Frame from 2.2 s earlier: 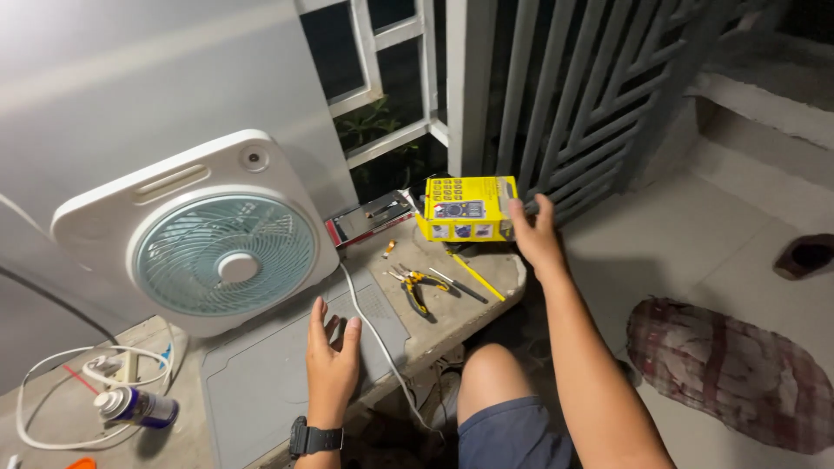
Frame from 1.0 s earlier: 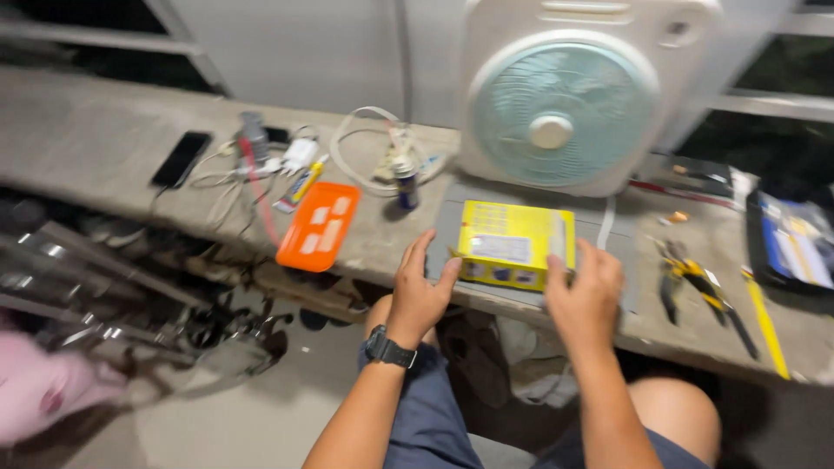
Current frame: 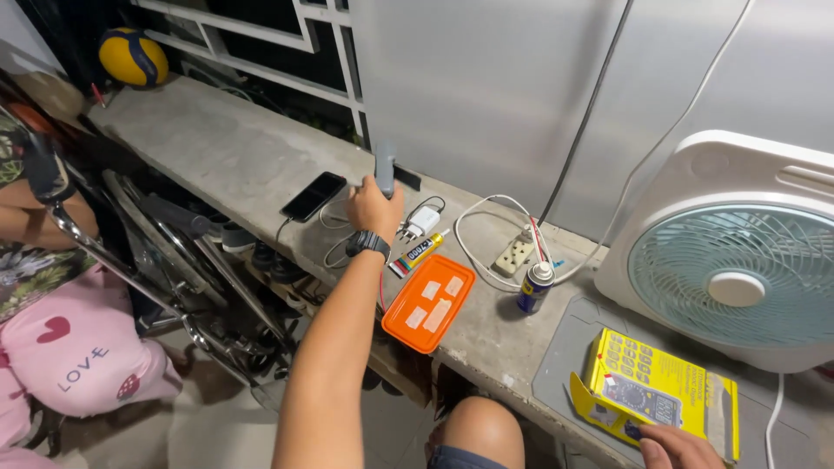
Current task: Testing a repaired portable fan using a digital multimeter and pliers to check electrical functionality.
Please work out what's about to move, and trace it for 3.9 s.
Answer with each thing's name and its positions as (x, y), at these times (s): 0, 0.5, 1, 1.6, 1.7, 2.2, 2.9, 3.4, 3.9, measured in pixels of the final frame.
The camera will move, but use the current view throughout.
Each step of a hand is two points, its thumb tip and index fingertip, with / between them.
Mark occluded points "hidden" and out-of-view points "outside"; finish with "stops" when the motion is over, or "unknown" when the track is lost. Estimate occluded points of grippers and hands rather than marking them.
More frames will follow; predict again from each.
yellow cardboard multimeter box: (658, 393) (710, 429) stops
gray digital multimeter: (384, 169) (578, 378) (728, 448) outside outside outside outside outside outside
red and black test leads: (382, 287) (466, 349) outside outside outside outside outside outside outside
left hand: (396, 187)/(381, 187) (552, 406)/(534, 367) outside/(623, 390) (623, 436)/(666, 449) (613, 435)/(665, 443) (645, 442)/outside (671, 456)/outside (611, 455)/outside (618, 438)/outside
right hand: (638, 440)/(644, 430) (638, 413)/(599, 373) (689, 420)/(665, 386) outside outside outside outside outside outside

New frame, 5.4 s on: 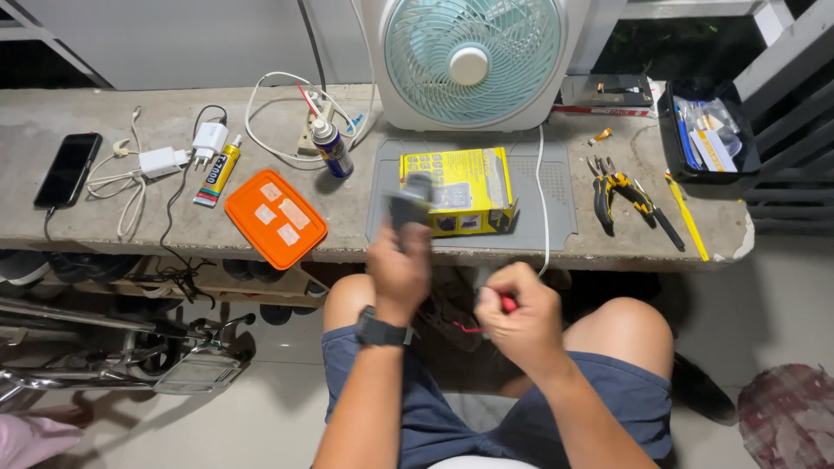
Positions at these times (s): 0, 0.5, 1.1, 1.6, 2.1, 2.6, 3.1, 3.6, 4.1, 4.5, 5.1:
yellow cardboard multimeter box: (463, 189) (463, 189) (463, 189) (444, 199) (455, 189) (448, 169) (452, 162) (452, 165) (446, 170) stops
gray digital multimeter: (409, 212) (443, 240) (514, 237) (524, 191) (583, 175) (502, 195) (450, 205) (455, 210) stops
red and black test leads: (485, 319) (483, 335) (500, 327) (506, 296) (521, 280) (530, 275) (509, 267) (506, 266) (515, 256) (474, 263) (480, 305)
left hand: (406, 226)/(429, 238) (420, 222)/(460, 231) (451, 230)/(446, 210) (419, 229)/(382, 194) (380, 161)/(369, 134) (417, 145)/(382, 94) (442, 239)/(419, 173) (436, 244)/(431, 189) (523, 290)/(530, 298) (495, 279)/(518, 286) (470, 304)/(477, 287)
right hand: (488, 289)/(492, 291) (506, 254)/(495, 273) (503, 252)/(506, 248) (522, 200)/(526, 211) (570, 194)/(577, 193) (511, 212)/(514, 187) (461, 183)/(455, 183) (478, 180)/(472, 173) (511, 259)/(490, 209) (498, 304)/(484, 272) (485, 309)/(488, 326)

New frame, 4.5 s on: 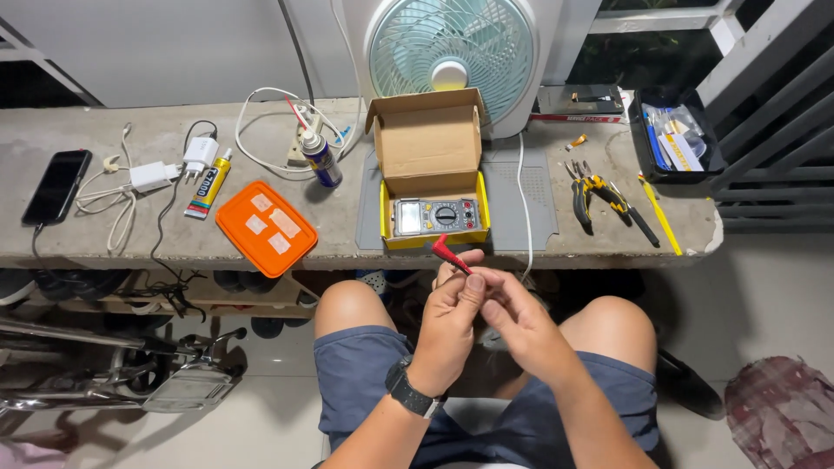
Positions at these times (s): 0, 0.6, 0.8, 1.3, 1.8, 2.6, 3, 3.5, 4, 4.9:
red and black test leads: (459, 263) (465, 302) (483, 308) (448, 297) (443, 293) (442, 259) (448, 263) (484, 279) (483, 281) (441, 215)
left hand: (479, 277)/(501, 283) (455, 300)/(461, 284) (471, 296)/(469, 337) (443, 266)/(463, 243) (439, 261)/(475, 258) (449, 241)/(457, 241) (446, 247)/(476, 248) (488, 276)/(473, 306) (445, 237)/(479, 305) (422, 169)/(466, 144)
right hand: (483, 301)/(469, 272) (471, 307)/(475, 324) (481, 304)/(477, 314) (466, 326)/(466, 332) (482, 293)/(477, 306) (470, 321)/(463, 321) (482, 271)/(474, 263) (491, 317)/(488, 310) (482, 296)/(487, 251) (449, 234)/(441, 200)

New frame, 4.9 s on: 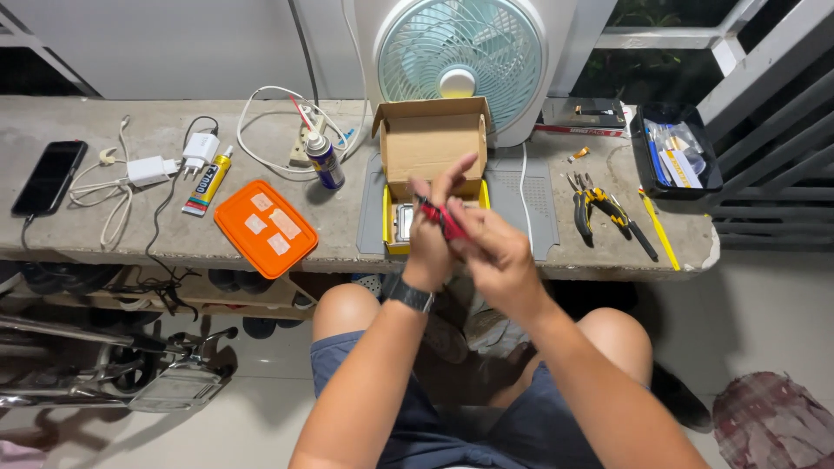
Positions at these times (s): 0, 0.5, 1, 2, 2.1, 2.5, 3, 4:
yellow cardboard multimeter box: (434, 169) (434, 169) (434, 169) (434, 169) (434, 169) (437, 174) (439, 193) (436, 217)
red and black test leads: (446, 220) (436, 186) (437, 188) (448, 192) (444, 192) (444, 192) (444, 192) hidden
left hand: (428, 173)/(473, 149) (414, 183)/(416, 163) (435, 199)/(428, 175) (427, 184)/(423, 185) (405, 169)/(406, 169) (383, 161)/(380, 156) (344, 175)/(386, 167) (406, 243)/(391, 232)
right hand: (453, 239)/(447, 204) (446, 189)/(428, 183) (456, 200)/(440, 189) (489, 190)/(461, 181) (506, 167)/(488, 153) (478, 173)/(491, 145) (495, 172)/(484, 158) (488, 257)/(486, 233)

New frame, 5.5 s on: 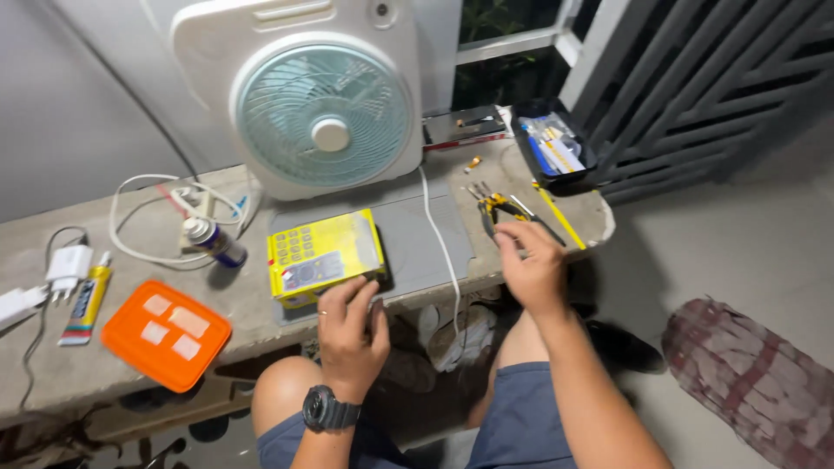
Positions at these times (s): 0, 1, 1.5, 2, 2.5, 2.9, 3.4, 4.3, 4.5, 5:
yellow cardboard multimeter box: (326, 255) (326, 255) (318, 258) (300, 263) stops
black plastic tool tray: (553, 143) (550, 141) (553, 135) (454, 224) (396, 241) stops
black-handled screwdriver: (538, 223) (538, 223) (538, 223) (538, 223) (538, 223) (531, 214) (542, 195) (393, 224) (385, 218) hidden
left hand: (373, 302)/(373, 285) (422, 307)/(421, 295) (388, 273)/(387, 260) (367, 279)/(365, 264) (362, 290)/(345, 257) (359, 290)/(347, 259) (380, 290)/(372, 268) (381, 290)/(373, 265) (380, 291)/(372, 265) (401, 286)/(387, 262)
right hand: (502, 234)/(495, 230) (526, 172)/(566, 137) (537, 163)/(558, 144) (452, 267)/(477, 233) (381, 292)/(416, 254) (543, 230)/(539, 214) (538, 198)/(545, 184) (407, 249)/(407, 242) (405, 241)/(404, 232) (409, 202)/(401, 185)

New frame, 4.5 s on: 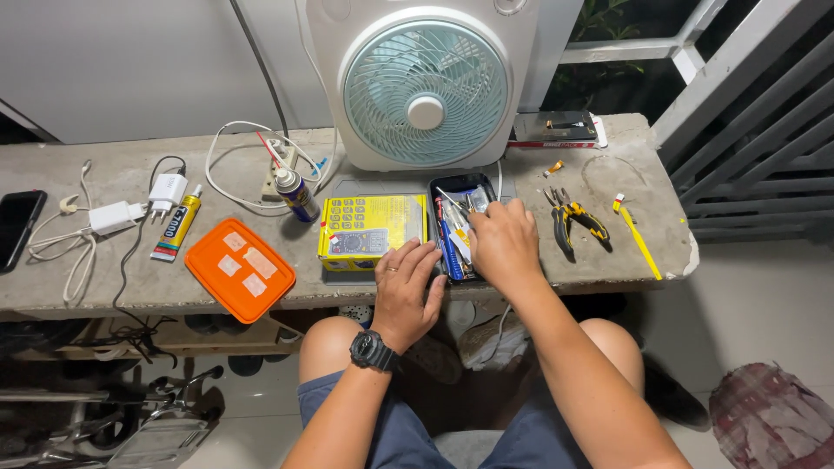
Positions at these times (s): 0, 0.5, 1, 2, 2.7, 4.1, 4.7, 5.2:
thin yellow stick tool: (641, 244) (641, 244) (641, 244) (641, 244) (626, 226) (488, 209) (482, 197) (484, 195)
left hand: (443, 277)/(441, 251) (467, 277)/(456, 251) (481, 259)/(451, 243) (488, 270)/(477, 246) (493, 271)/(483, 244) (484, 268)/(472, 249) stops
right hand: (472, 234)/(473, 225) (490, 196)/(485, 178) (478, 181)/(480, 161) (479, 233)/(472, 229) (635, 237)/(636, 223) (490, 204)/(478, 201) (489, 231)/(484, 227) (480, 235)/(471, 229)

